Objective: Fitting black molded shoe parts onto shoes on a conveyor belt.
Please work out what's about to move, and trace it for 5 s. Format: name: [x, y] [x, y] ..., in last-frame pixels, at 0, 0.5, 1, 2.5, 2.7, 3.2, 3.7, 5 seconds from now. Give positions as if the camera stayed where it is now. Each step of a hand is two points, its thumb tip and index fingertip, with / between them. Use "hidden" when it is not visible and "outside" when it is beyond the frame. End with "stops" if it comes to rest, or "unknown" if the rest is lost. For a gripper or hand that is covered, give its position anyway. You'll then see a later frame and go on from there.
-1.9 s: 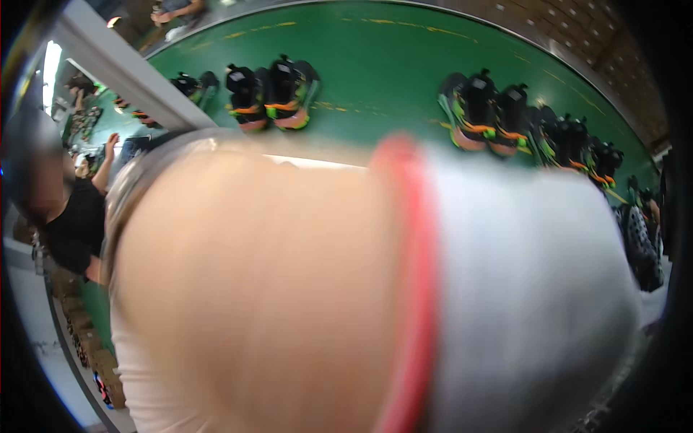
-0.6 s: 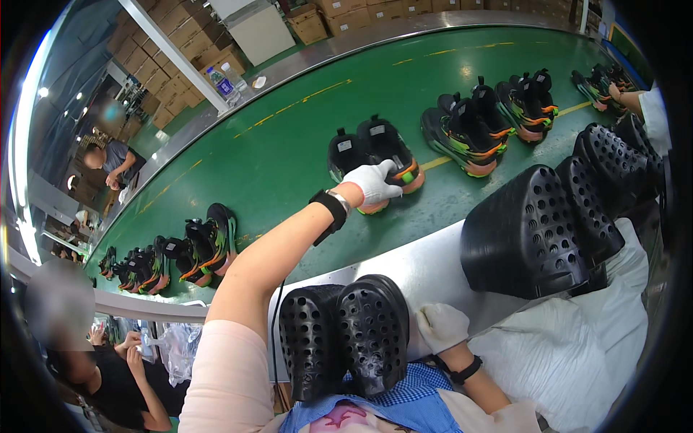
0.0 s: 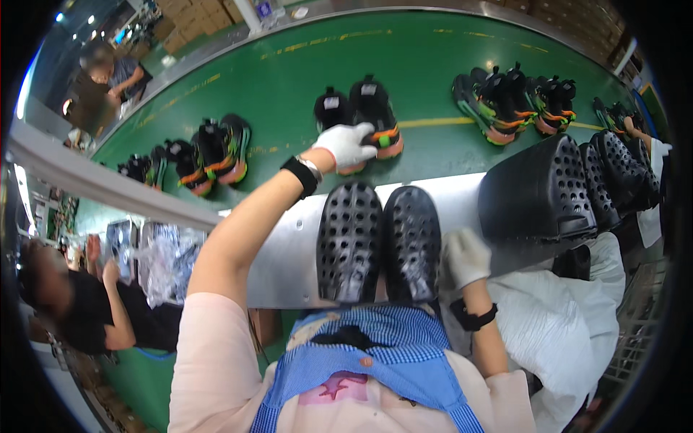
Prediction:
black sneaker with orange and green sole: [337, 124] [325, 133] [325, 133] [322, 138] [322, 136] [316, 139] [316, 143] [287, 147]
black sneaker with orange and green sole: [376, 117] [360, 114] stops
black perforated molded shoe insert: [350, 240] [361, 239] [369, 240] [358, 130] [359, 131] [336, 136] [332, 131] hidden
black perforated molded shoe insert: [413, 242] [413, 242] [413, 242] [413, 242] [413, 242] [413, 242] [413, 242] [485, 207]
left hand: [372, 150]/[367, 131] [325, 159]/[325, 138] [329, 161]/[334, 145] [359, 166]/[358, 153] [363, 170]/[357, 161] [362, 175]/[356, 172] [361, 174]/[358, 168] [368, 137]/[367, 115]
right hand: [451, 235]/[450, 235] [373, 303]/[377, 262] [389, 298]/[397, 248] [365, 125]/[385, 129] [360, 127]/[375, 127] [339, 147]/[351, 143] [334, 137]/[344, 131] [504, 270]/[510, 197]

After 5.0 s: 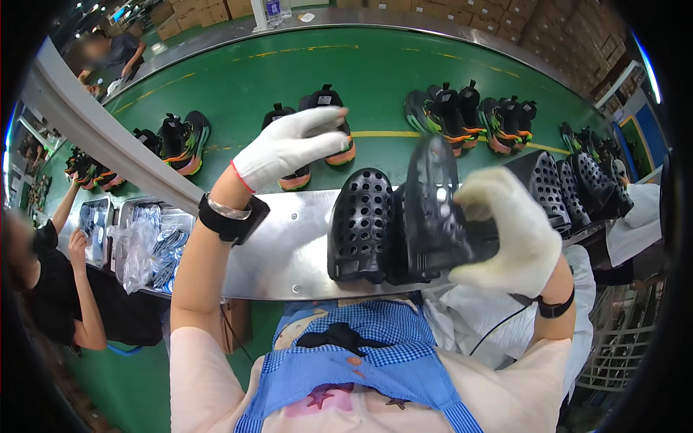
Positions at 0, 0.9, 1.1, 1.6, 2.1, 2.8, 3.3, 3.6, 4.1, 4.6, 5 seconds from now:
black sneaker with orange and green sole: [285, 146] [285, 146] [285, 146] [285, 146] [285, 146] [285, 146] [285, 146] [285, 146] [258, 141] [261, 110] [264, 107]
black sneaker with orange and green sole: [330, 127] [330, 127] [330, 127] [320, 131] [317, 134] [315, 137] [316, 135] [309, 142] [297, 125] stops
black perforated molded shoe insert: [435, 206] [310, 90] [315, 97] [344, 142] [324, 138] [315, 134] hidden hidden hidden hidden hidden
black perforated molded shoe insert: [363, 224] [363, 224] [363, 224] [363, 224] [363, 224] [363, 224] [363, 224] [363, 224] [363, 224] [363, 224] [387, 220]
left hand: [338, 139]/[340, 119] [311, 87]/[321, 82] [312, 92]/[325, 92] [344, 167]/[342, 157] [338, 171]/[334, 165] [343, 177]/[331, 180] [342, 173]/[329, 174] [318, 185]/[307, 176] [286, 150]/[266, 149] [281, 122]/[269, 118] [305, 122]/[294, 104]
right hand: [453, 264]/[460, 199] [342, 120]/[365, 105] [342, 126]/[363, 113] [359, 142]/[377, 146] [328, 141]/[340, 141] [331, 143]/[329, 142] [333, 137]/[338, 134] [414, 148]/[422, 144] [443, 244]/[445, 248] [474, 230]/[473, 223] [399, 277]/[407, 235]

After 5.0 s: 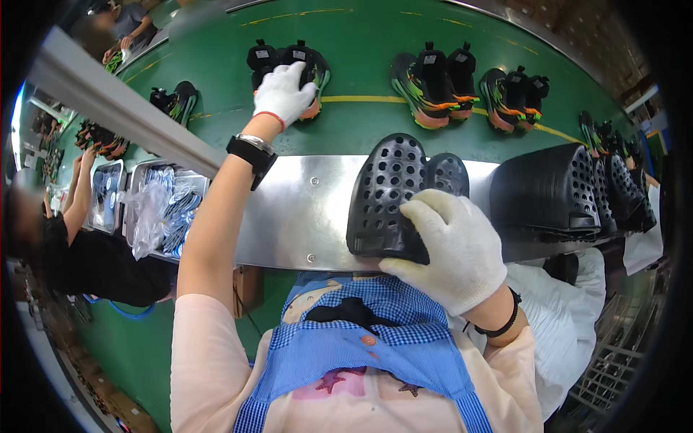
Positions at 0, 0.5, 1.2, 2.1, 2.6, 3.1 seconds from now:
black sneaker with orange and green sole: [264, 70] [232, 84] stops
black sneaker with orange and green sole: [422, 87] hidden hidden [378, 86] [381, 92] [411, 81]
black perforated molded shoe insert: [391, 196] [429, 176] [468, 70] [412, 107] [397, 102] hidden
left hand: [310, 85]/[300, 66] [393, 59]/[410, 87] [452, 5]/[439, 17] [393, 126]/[395, 116] [391, 134]/[387, 129] [428, 132]/[425, 125]
right hand: [397, 262]/[409, 219] [480, 246]/[478, 189] [481, 115]/[480, 94] [421, 103]/[438, 107] [412, 96]/[420, 99] [421, 99]/[430, 92]

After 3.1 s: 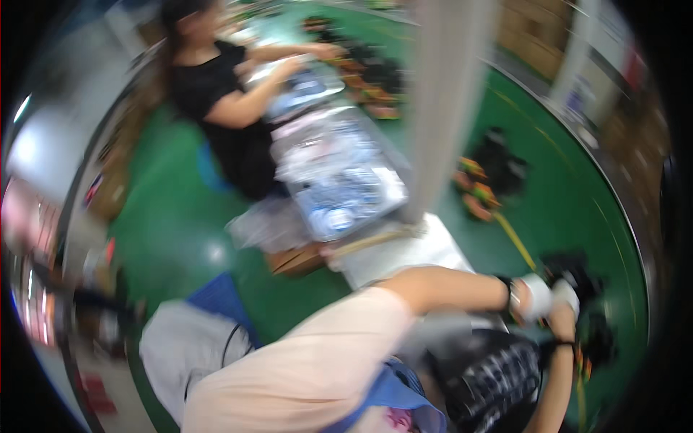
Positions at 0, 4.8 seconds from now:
black sneaker with orange and green sole: [560, 276] [491, 218]
left hand: [532, 323]/[535, 315] [508, 259]/[508, 252]

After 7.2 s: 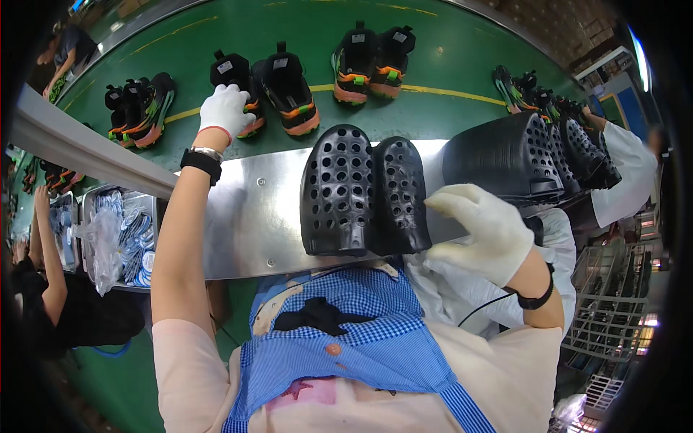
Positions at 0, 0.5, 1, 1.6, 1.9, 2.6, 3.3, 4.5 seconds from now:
black sneaker with orange and green sole: [235, 91] [219, 88] stops
black perforated molded shoe insert: [402, 194] [415, 193] [351, 69] [271, 40] [278, 55] [314, 95] [299, 96] [281, 86]
left hand: [252, 117]/[245, 103] [267, 101]/[263, 81] outside/[372, 22] [254, 2]/[248, 7] [259, 29]/[266, 28] [318, 129]/[311, 121] [312, 131]/[301, 128] [305, 134]/[292, 135]
right hand: [438, 248]/[436, 205] [435, 248]/[431, 206] [417, 123]/[392, 44] [290, 71]/[321, 49] [301, 68]/[319, 68] [330, 97]/[353, 101] [304, 96]/[325, 96] [284, 94]/[285, 88]

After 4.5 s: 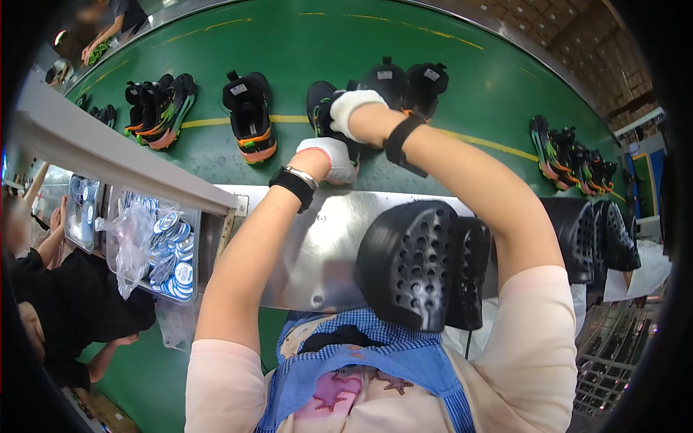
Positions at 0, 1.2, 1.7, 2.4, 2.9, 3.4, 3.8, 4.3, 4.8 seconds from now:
black sneaker with orange and green sole: [330, 124] [250, 120] stops
black sneaker with orange and green sole: [384, 84] [384, 84] hidden hidden hidden [342, 108] [338, 112] [328, 117] [299, 123]
black perforated molded shoe insert: [423, 265] [462, 266] [436, 137] [456, 96] [447, 111] [394, 144] [365, 122] hidden hidden
left hand: [354, 172]/[340, 170] [420, 114]/[420, 136] [448, 82]/[447, 62] [361, 103]/[360, 95] [349, 136]/[355, 127] [368, 155]/[357, 144] [362, 157]/[357, 148] [358, 159]/[345, 148] [322, 164]/[321, 155]
right hand: [339, 128]/[339, 120] [470, 338]/[494, 289] [459, 225]/[464, 144] [464, 145]/[470, 144] [460, 165]/[457, 155] [420, 163]/[429, 159] [381, 130]/[397, 128] [329, 125]/[330, 120] [293, 121]/[288, 113]

